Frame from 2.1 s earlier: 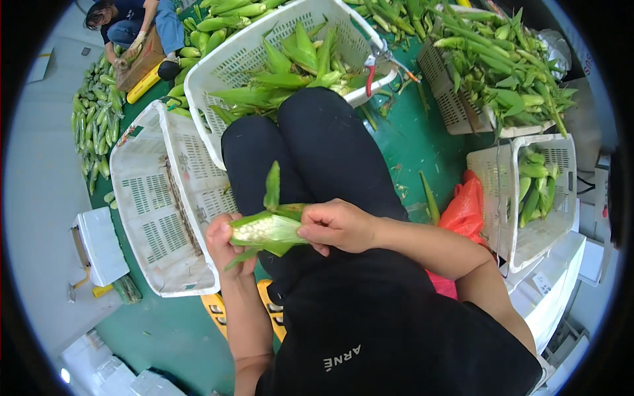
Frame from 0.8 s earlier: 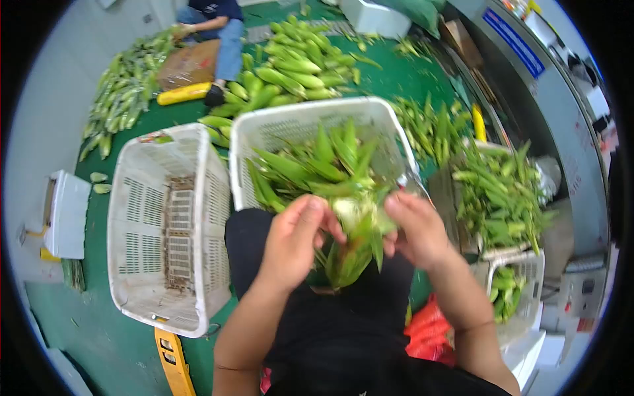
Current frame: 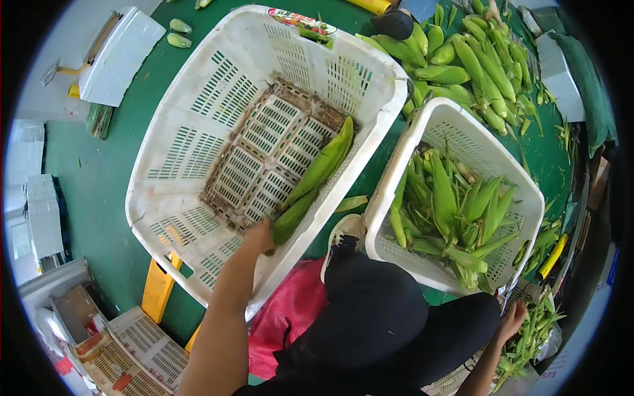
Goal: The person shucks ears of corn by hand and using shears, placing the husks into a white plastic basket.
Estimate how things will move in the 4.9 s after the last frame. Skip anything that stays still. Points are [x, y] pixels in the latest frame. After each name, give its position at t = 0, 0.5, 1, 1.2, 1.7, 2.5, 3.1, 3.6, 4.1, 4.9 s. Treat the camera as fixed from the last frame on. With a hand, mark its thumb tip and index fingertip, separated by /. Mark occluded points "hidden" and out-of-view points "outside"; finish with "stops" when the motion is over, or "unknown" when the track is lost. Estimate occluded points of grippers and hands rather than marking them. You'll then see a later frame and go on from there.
green ear of corn: [293, 217] [222, 237] [202, 267] [331, 369] [419, 355] [400, 330] [395, 304] [439, 264] [440, 270] [422, 274]
red-handled pruning shears: [506, 295] [506, 295] [503, 281] [508, 317] [469, 342] [477, 317] [498, 328] [453, 317] [458, 306] [506, 279]
left hand: [275, 245]/[268, 224] [224, 257]/[223, 229] [210, 356]/[200, 333] outside/[329, 365] [433, 359]/[436, 321] [447, 283]/[445, 287] [426, 270]/[423, 243] [417, 270]/[421, 248] [429, 271]/[425, 250] [395, 274]/[403, 241]
right hand: [514, 304]/[520, 300] [484, 305]/[491, 311] [486, 277]/[507, 275] [494, 311]/[501, 290] [443, 347]/[463, 311] [463, 320]/[469, 293] [480, 324]/[480, 306] [430, 322]/[450, 280] [438, 306]/[443, 274] [485, 272]/[503, 276]

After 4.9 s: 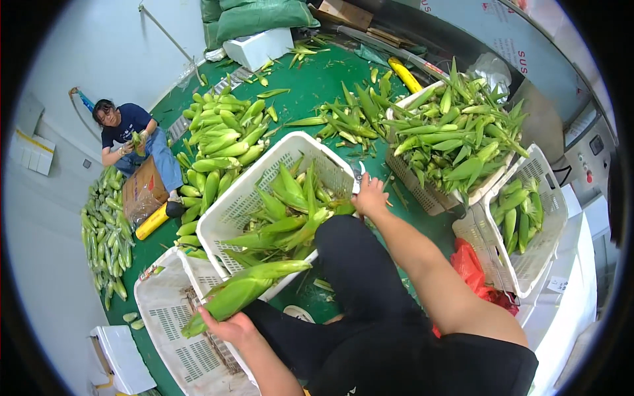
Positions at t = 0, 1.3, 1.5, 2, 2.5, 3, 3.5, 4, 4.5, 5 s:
green ear of corn: [240, 292] [230, 326] [300, 340] [345, 347] [346, 360] [323, 358] [331, 344] [344, 318] [207, 162] hidden
red-handled pruning shears: [358, 180] [357, 193] [357, 193] [357, 193] [357, 193] [357, 193] [357, 193] [357, 193] [357, 193] [369, 185]
left hand: [197, 311]/[203, 299] [235, 329]/[208, 319] [323, 335]/[291, 332] [354, 357]/[338, 363] [340, 360]/[336, 371] [306, 363]/[305, 371] [306, 353]/[314, 357] [335, 328]/[340, 334] [225, 353]/[224, 353] [273, 331]/[262, 333]
right hand: [352, 199]/[368, 174] [287, 237]/[293, 221] [303, 345]/[323, 342] [350, 350]/[366, 345] [352, 359]/[359, 356] [338, 368]/[341, 366] [355, 334]/[355, 340] [364, 297]/[365, 306] [207, 121]/[203, 137] [374, 192]/[379, 171]

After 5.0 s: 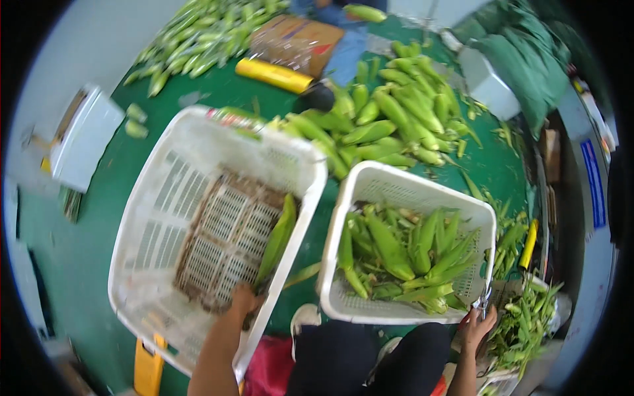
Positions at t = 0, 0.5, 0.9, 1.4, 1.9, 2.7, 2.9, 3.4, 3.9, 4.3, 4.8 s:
green ear of corn: [276, 241] [270, 210] [243, 252] outside [373, 395] [378, 343] [389, 304] [371, 296] [374, 284] [377, 276] [378, 293]
red-handled pruning shears: [482, 305] [475, 299] [470, 298] [481, 361] [439, 366] [460, 360] [406, 383] [395, 348] [414, 331] [401, 333] [472, 284]
left hand: [262, 294]/[247, 282] [249, 265]/[248, 262] [227, 263]/[225, 254] outside [404, 356]/[405, 357] [376, 319]/[384, 306] [356, 300]/[375, 278] [339, 300]/[337, 266] [357, 287]/[343, 261] [358, 270]/[351, 242] [335, 308]/[346, 258]
right hand: [476, 310]/[493, 302] [459, 309]/[489, 306] [458, 307]/[478, 302] [464, 375]/[476, 347] [433, 377]/[438, 348] [451, 381]/[448, 359] outside/[397, 375] [382, 367]/[393, 328] [401, 348]/[407, 311] [390, 327]/[387, 329] [459, 292]/[481, 286]

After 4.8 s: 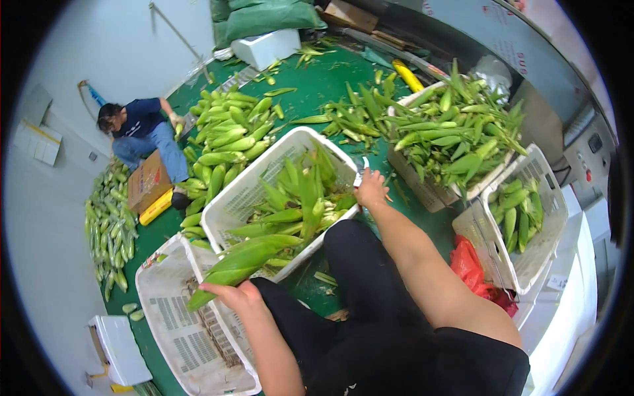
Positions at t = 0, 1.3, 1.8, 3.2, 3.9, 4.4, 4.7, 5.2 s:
green ear of corn: [241, 263] [279, 307] [311, 349] [287, 356] [306, 334] [331, 333] [353, 322] [345, 332]
left hand: [199, 286]/[210, 264] [298, 306]/[269, 287] [313, 345]/[295, 350] [269, 360]/[270, 374] [279, 338]/[282, 346] [321, 344]/[322, 351] [344, 335]/[344, 331] [339, 331]/[340, 328]
right hand: [355, 191]/[369, 167] [301, 269]/[307, 275] [304, 341]/[320, 344] [290, 372]/[300, 376] [317, 317]/[322, 325] [319, 306]/[322, 318] [339, 305]/[344, 316] [350, 329]/[344, 308]

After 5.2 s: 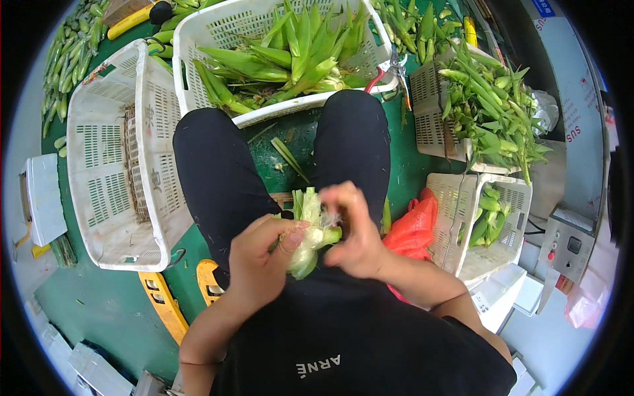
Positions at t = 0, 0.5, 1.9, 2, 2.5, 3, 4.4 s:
green ear of corn: [307, 238] [312, 214] [296, 201] [298, 204] [298, 200] [259, 179] [244, 186]
left hand: [299, 232]/[301, 228] [298, 232]/[295, 230] [306, 219]/[283, 194] [305, 218]/[282, 194] [302, 214]/[277, 195] [281, 206]/[244, 179] [245, 174]/[231, 142]
right hand: [316, 235]/[321, 202] [336, 201]/[334, 203] [316, 187]/[329, 182] [318, 192]/[330, 188] [320, 188]/[322, 179] [320, 139]/[331, 111] [282, 226]/[275, 159]

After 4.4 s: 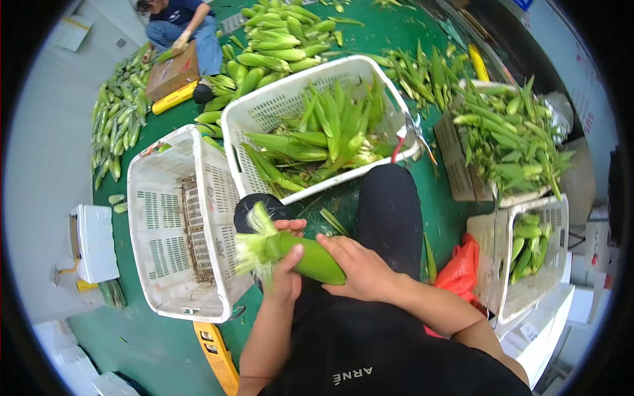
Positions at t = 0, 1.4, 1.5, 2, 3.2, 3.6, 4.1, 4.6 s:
green ear of corn: [299, 255] [303, 247] [256, 220] [220, 36] hidden hidden hidden hidden
white plastic basket with stained bottom: [188, 226] [188, 226] [188, 226] [188, 226] [166, 221] [152, 233] [132, 284] [125, 334]
left hand: [300, 246]/[287, 222] [316, 184]/[332, 179] [289, 184]/[297, 183] [302, 194]/[294, 187] [185, 292]/[176, 297] [220, 179]/[215, 173] [166, 288]/[160, 285] [247, 258]/[255, 237]
right hand: [331, 285]/[321, 234] [397, 253]/[385, 244] [354, 213]/[346, 233] [247, 106]/[245, 97] [412, 201]/[422, 184] [410, 205]/[419, 189] [419, 210]/[432, 193] [399, 203]/[398, 182]

